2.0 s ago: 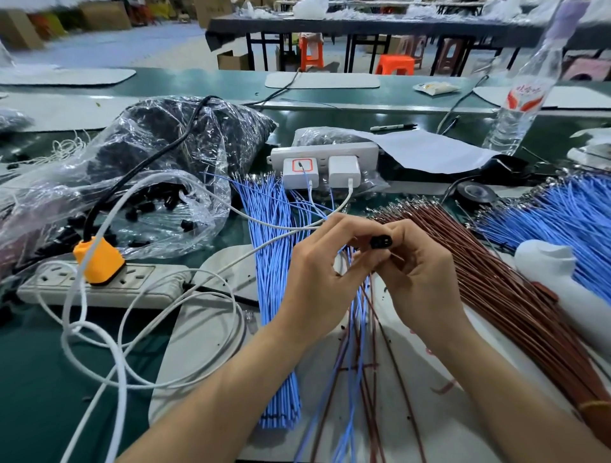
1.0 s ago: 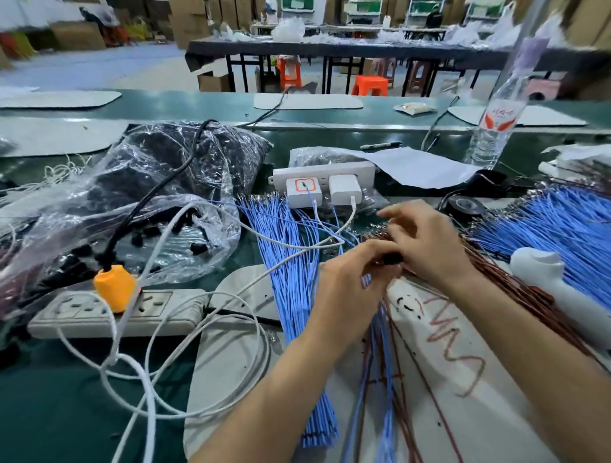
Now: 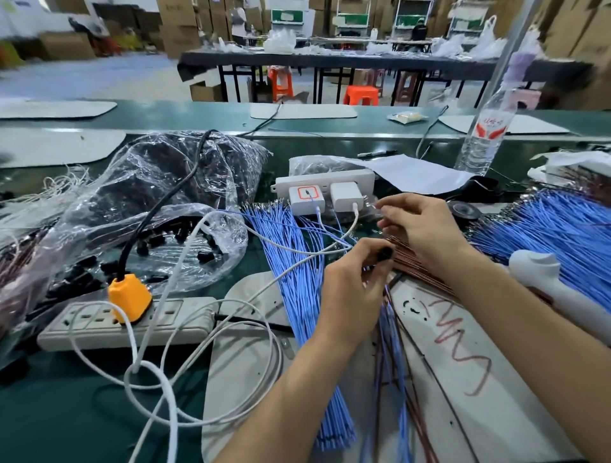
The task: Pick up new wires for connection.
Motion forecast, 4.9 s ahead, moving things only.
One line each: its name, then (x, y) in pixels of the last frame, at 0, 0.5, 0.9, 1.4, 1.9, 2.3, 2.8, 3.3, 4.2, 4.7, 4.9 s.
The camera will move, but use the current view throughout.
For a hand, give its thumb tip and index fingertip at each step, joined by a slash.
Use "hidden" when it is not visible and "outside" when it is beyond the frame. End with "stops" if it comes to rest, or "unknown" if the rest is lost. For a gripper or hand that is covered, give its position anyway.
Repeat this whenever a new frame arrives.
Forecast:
black socket connector with wires: (384, 254) (383, 262) (393, 268) (397, 274) (393, 275) (402, 273) (406, 264) (399, 268) (392, 264) (403, 273) (407, 276)
tiny clear bulb: (373, 206) (407, 253) (408, 261) (410, 270) (412, 267) (414, 265) (417, 261) (431, 255) (407, 261) (416, 271) hidden
left hand: (386, 261)/(391, 247) (390, 271)/(396, 255) (397, 275)/(400, 258) (413, 277)/(408, 269) (405, 275)/(409, 270) (407, 276)/(414, 279) (406, 268)/(409, 271) (401, 275)/(408, 263) (389, 272)/(401, 256) (402, 276)/(409, 260) (408, 280)/(412, 266)
right hand: (382, 211)/(374, 208) (417, 253)/(412, 247) (404, 262)/(404, 261) (411, 257)/(412, 267) (414, 260)/(415, 272) (413, 258)/(419, 274) (425, 250)/(411, 261) (429, 249)/(443, 251) (412, 254)/(413, 260) (415, 267)/(418, 274) (414, 270)/(419, 278)

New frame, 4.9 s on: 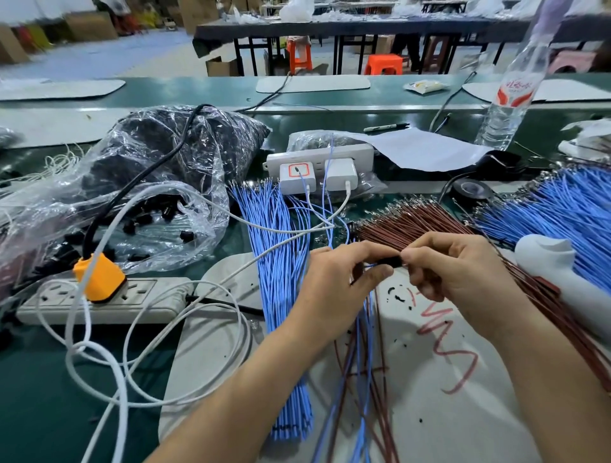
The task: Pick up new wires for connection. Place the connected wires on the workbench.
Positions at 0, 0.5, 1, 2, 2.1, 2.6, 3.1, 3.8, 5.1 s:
black socket connector with wires: (390, 262) (390, 264) (393, 266) (394, 268) (392, 268) (390, 251) (393, 246) hidden hidden
single blue wire: hidden hidden hidden hidden hidden hidden hidden (399, 295) (438, 226)
bunch of connected blue and brown wires: (364, 353) (364, 353) (364, 353) (364, 353) (364, 353) (364, 353) (364, 353) (373, 343) (404, 338)
left hand: (390, 266)/(395, 250) (391, 263)/(395, 256) (391, 272)/(395, 261) (389, 272)/(387, 277) (389, 272)/(385, 277) (382, 254)/(391, 249) (382, 244)/(394, 200) (419, 446)/(431, 382) (307, 258)/(296, 268)
right hand: (398, 255)/(402, 264) (400, 260)/(398, 265) (401, 259)/(396, 269) (397, 259)/(401, 270) (393, 258)/(397, 269) (404, 232)/(383, 261) (421, 235)/(381, 250) (408, 232)/(416, 223) (412, 226)/(387, 238)

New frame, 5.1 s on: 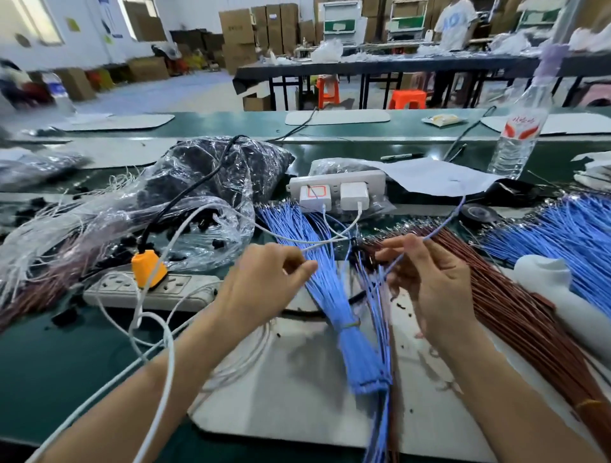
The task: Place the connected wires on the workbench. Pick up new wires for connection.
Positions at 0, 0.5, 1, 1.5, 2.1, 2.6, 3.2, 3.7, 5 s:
black socket connector: hidden hidden hidden hidden hidden (348, 248) (360, 253) (360, 258) (364, 253)
single blue wire: (427, 237) (376, 235) (359, 270) (365, 263) (438, 244) (452, 247) (454, 243) (456, 285) (453, 317)
left hand: (317, 262)/(307, 271) (211, 234)/(212, 232) (224, 237)/(224, 240) (321, 263)/(329, 264) (315, 274)/(312, 293) (352, 253)/(350, 244) (356, 262)/(364, 241) (358, 262)/(364, 247) (360, 259)/(372, 243)
right hand: (405, 237)/(383, 246) (367, 268)/(360, 280) (330, 304)/(323, 312) (330, 288)/(326, 293) (415, 233)/(394, 243) (397, 246)/(390, 242) (395, 248)/(405, 238) (390, 242)/(396, 239) (370, 261)/(371, 256)

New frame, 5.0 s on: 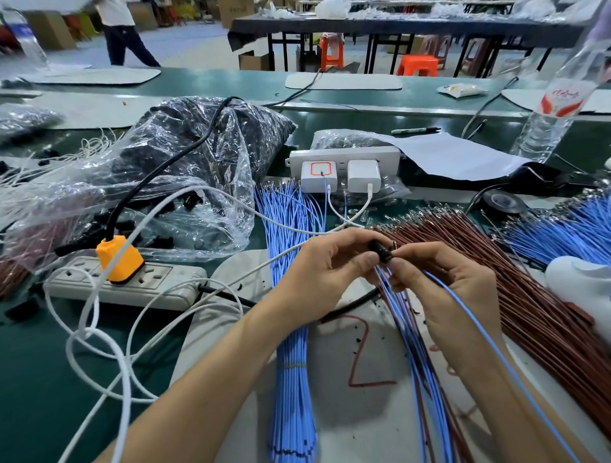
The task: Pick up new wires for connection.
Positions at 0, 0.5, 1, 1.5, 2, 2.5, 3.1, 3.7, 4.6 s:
black socket connector: (380, 251) (385, 263) (388, 268) (383, 271) (379, 258) (385, 265) (378, 246) (381, 254) (380, 273)
single blue wire: (489, 339) (495, 351) (518, 322) (521, 329) (518, 339) (523, 326) (499, 320) (493, 328) (476, 330)
left hand: (373, 256)/(390, 239) (374, 269)/(391, 250) (384, 272)/(398, 261) (385, 275)/(399, 264) (375, 265)/(386, 257) (389, 269)/(394, 262) (367, 257)/(382, 245) (385, 267)/(382, 252) (389, 278)/(376, 270)
right hand: (386, 261)/(389, 257) (394, 272)/(396, 274) (398, 285)/(400, 283) (394, 289)/(399, 289) (381, 270)/(386, 274) (389, 276)/(395, 284) (395, 272)/(394, 266) (390, 257)/(392, 245) (385, 278)/(393, 282)

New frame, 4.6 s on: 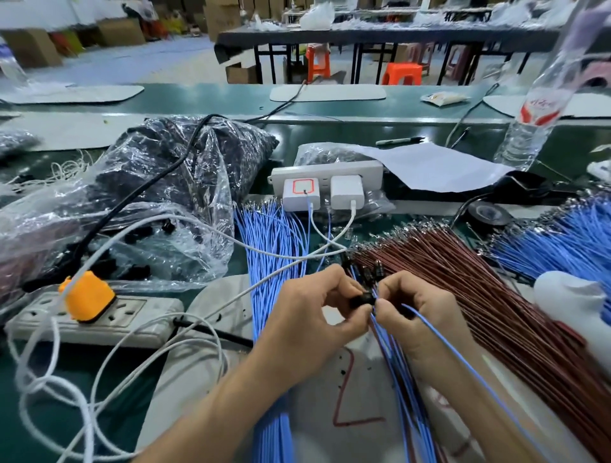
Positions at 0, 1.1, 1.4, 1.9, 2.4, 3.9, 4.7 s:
black socket connector: (362, 301) (352, 281) (352, 282) (358, 289) (371, 291) (379, 288) (378, 288)
single blue wire: (463, 361) (494, 291) (494, 315) (494, 350) (502, 349) hidden (266, 247)
left hand: (372, 306)/(357, 300) (361, 291)/(359, 273) (361, 292)/(361, 275) (365, 298)/(371, 280) (371, 297)/(363, 291) (362, 290)/(375, 260) (363, 294)/(372, 282)
right hand: (368, 305)/(376, 310) (407, 265)/(395, 261) (401, 274)/(387, 274) (377, 280)/(365, 284) (388, 273)/(353, 292) (364, 293)/(373, 276) (369, 296)/(368, 272)

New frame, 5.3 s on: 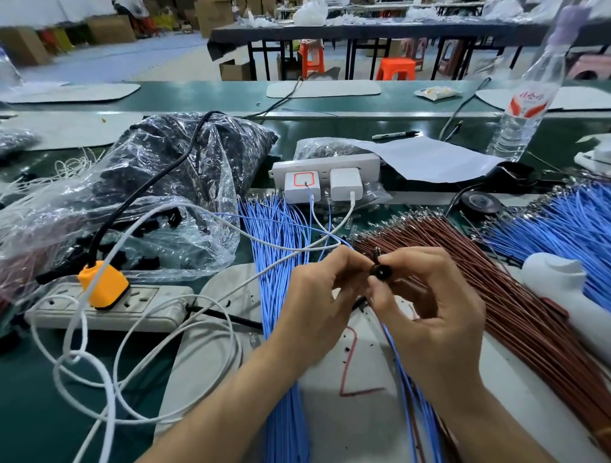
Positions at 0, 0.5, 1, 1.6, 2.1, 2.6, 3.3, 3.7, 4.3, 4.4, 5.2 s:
black socket connector: (381, 272) (355, 258) (359, 264) (226, 207) (345, 262) (364, 271) (369, 274) (360, 266) (340, 242) (309, 227) (349, 248)
single blue wire: (282, 239) (280, 219) (282, 218) (193, 180) (300, 220) (310, 217) (275, 190) (284, 188) (277, 183) (273, 180) (288, 191)
single brown wire: hidden hidden hidden (325, 227) (365, 172) (321, 197) (309, 225) (314, 236) (320, 251) (275, 243) (326, 259)
left hand: (367, 273)/(377, 267) (374, 262)/(377, 251) (377, 265)/(383, 248) (247, 197)/(251, 190) (362, 265)/(352, 248) (370, 275)/(370, 259) (368, 274)/(374, 253) (370, 265)/(364, 251) (346, 243)/(346, 236) (315, 230)/(313, 222) (354, 247)/(358, 235)
right hand: (372, 275)/(380, 260) (427, 279)/(433, 272) (449, 249)/(446, 250) (404, 258)/(407, 236) (472, 223)/(461, 228) (431, 236)/(409, 240) (401, 254)/(379, 253) (373, 263)/(367, 233) (390, 262)/(390, 264) (417, 262)/(416, 263) (382, 263)/(386, 270)

